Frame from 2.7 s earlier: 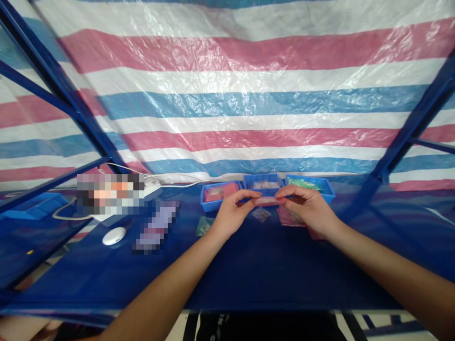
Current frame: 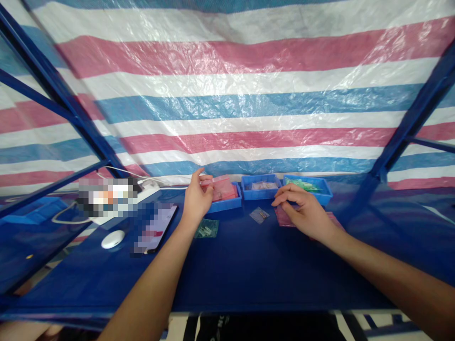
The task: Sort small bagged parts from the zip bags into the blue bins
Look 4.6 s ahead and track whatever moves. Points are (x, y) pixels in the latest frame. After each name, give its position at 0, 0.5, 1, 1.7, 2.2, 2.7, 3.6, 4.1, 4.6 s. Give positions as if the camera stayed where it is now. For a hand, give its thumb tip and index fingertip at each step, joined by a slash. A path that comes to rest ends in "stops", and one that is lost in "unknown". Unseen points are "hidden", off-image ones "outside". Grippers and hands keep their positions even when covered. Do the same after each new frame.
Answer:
pink zip bag of small parts: (220, 188) (227, 191) (230, 191) (230, 191) (229, 191) (219, 193) stops
small clear zip bag: (259, 215) (259, 215) (259, 215) (257, 214) (259, 217) (259, 217) (268, 208) (263, 206) (262, 211)
left hand: (213, 185)/(206, 170) (221, 191)/(225, 181) (222, 196)/(233, 194) (223, 196)/(232, 193) (220, 195)/(231, 192) (253, 209)/(262, 204) (265, 214)/(265, 212) (259, 213)/(262, 208) (261, 218)/(260, 212)
right hand: (284, 203)/(274, 207) (285, 203)/(274, 207) (283, 206)/(273, 209) (268, 234)/(256, 228) (271, 227)/(261, 226) (272, 227)/(261, 226) (271, 210)/(269, 203) (267, 213)/(266, 207) (265, 218)/(263, 216)

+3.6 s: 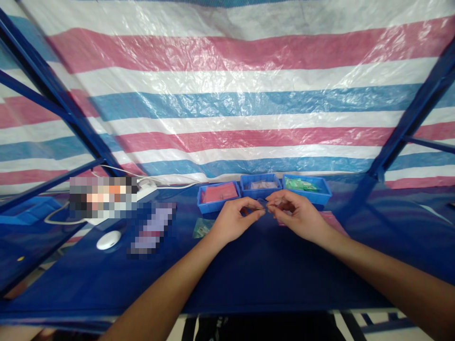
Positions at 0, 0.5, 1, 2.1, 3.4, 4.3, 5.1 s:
left hand: (264, 214)/(264, 212) (258, 213)/(261, 208) (260, 218)/(259, 212) (267, 217)/(262, 213) (269, 218)/(264, 208) (267, 219)/(260, 206) (266, 214)/(259, 202)
right hand: (270, 209)/(268, 202) (267, 213)/(265, 206) (264, 218)/(262, 216) (266, 217)/(267, 216) (267, 214)/(267, 207) (266, 215)/(265, 206) (265, 216)/(267, 210)

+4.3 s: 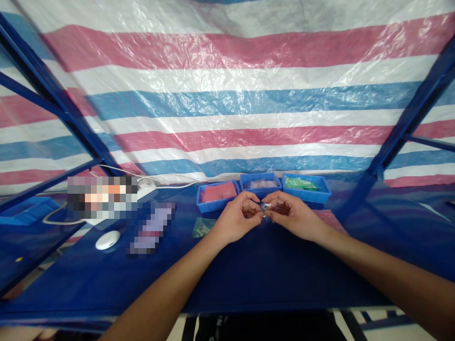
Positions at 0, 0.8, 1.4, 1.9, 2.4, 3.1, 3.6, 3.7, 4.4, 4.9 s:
small clear zip bag: (264, 211) (263, 212) (267, 206) (262, 206) (265, 207) (264, 208) (262, 206) (263, 205) (264, 204) (259, 195)
left hand: (266, 218)/(259, 205) (266, 213)/(259, 201) (270, 215)/(271, 207) (264, 210)/(263, 206) (266, 214)/(266, 213) (264, 214)/(265, 213) (265, 211)/(265, 212) (265, 209)/(264, 210) (262, 209)/(261, 208) (252, 199)/(258, 195)
right hand: (266, 214)/(265, 205) (264, 215)/(266, 209) (272, 211)/(269, 210) (269, 213)/(262, 208) (268, 211)/(266, 207) (266, 213)/(267, 212) (266, 210)/(267, 208) (267, 209)/(268, 208) (271, 207)/(269, 208) (272, 205)/(261, 196)

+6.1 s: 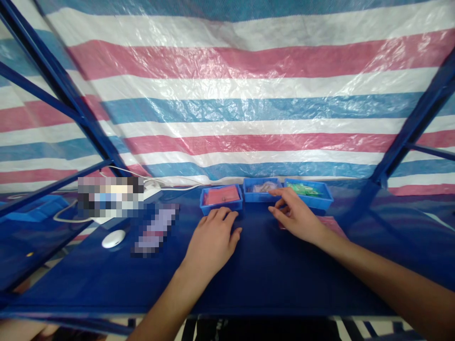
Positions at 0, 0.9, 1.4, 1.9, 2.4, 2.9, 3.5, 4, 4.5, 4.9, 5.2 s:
small green zip bag: hidden (268, 205) (266, 211) (270, 206) (261, 208) (264, 215) (264, 216) (262, 217) (264, 212) stops
left hand: (238, 229)/(240, 215) (267, 210)/(265, 198) (264, 215)/(261, 206) (263, 211)/(257, 200) (265, 213)/(268, 209) (270, 222)/(268, 217) (268, 222)/(264, 209) (268, 223)/(263, 209) (268, 219)/(262, 211) (269, 221)/(265, 208) (266, 217)/(260, 205)
right hand: (272, 209)/(269, 195) (271, 210)/(267, 211) (266, 218)/(266, 213) (269, 211)/(272, 211) (264, 230)/(260, 215) (267, 216)/(268, 213) (267, 217)/(269, 216) (266, 221)/(264, 218) (269, 212)/(269, 213) (268, 216)/(268, 217) (265, 223)/(265, 217)

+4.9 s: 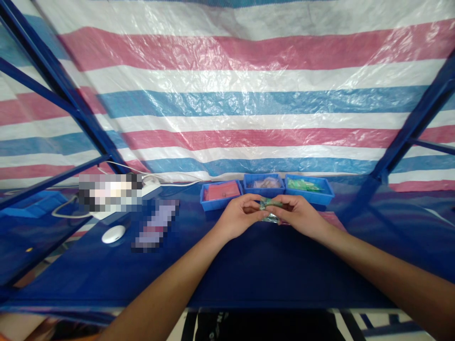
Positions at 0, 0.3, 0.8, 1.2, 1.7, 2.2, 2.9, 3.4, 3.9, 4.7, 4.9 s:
small green zip bag: (269, 209) (266, 208) (267, 205) (266, 199) (268, 202) (262, 201) (262, 202) (300, 182) stops
pink zip bag of small parts: (330, 219) (330, 219) (330, 219) (330, 219) (330, 219) (330, 219) (330, 219) (330, 219) (330, 219) (284, 219) (282, 221)
left hand: (270, 216)/(265, 203) (267, 212)/(261, 200) (267, 209)/(261, 199) (262, 203)/(258, 194) (257, 201)/(260, 200) (268, 211)/(269, 204) (264, 206)/(254, 193) (261, 202)/(256, 192) (263, 206)/(261, 195) (267, 215)/(271, 212) (264, 214)/(268, 212)
right hand: (269, 210)/(269, 212) (267, 218)/(266, 212) (268, 212)/(270, 207) (271, 205)/(269, 198) (277, 204)/(271, 203) (274, 207)/(269, 209) (274, 207)/(264, 207) (305, 177)/(302, 177) (307, 180)/(304, 179) (277, 226)/(262, 208) (277, 225)/(265, 202)

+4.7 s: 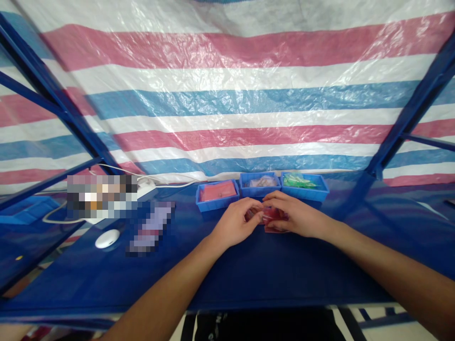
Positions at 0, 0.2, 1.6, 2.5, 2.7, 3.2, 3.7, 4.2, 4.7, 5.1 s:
pink zip bag of small parts: (277, 220) (275, 222) (265, 203) (262, 202) (261, 203) (259, 206) (254, 204) (257, 202) (261, 201) (262, 198)
left hand: (263, 214)/(267, 212) (260, 214)/(264, 212) (261, 206)/(261, 203) (260, 205)/(259, 200) (259, 205)/(259, 202) (264, 210)/(266, 205) (262, 207)/(263, 203) (259, 204)/(259, 202) (256, 205)/(255, 198) (256, 200)/(255, 197)
right hand: (273, 226)/(258, 208) (274, 225)/(261, 201) (266, 214)/(265, 208) (271, 204)/(271, 202) (271, 206)/(270, 205) (270, 208)/(268, 206) (270, 205)/(271, 203) (270, 204)/(268, 201) (271, 203)/(271, 201) (273, 200)/(273, 199)

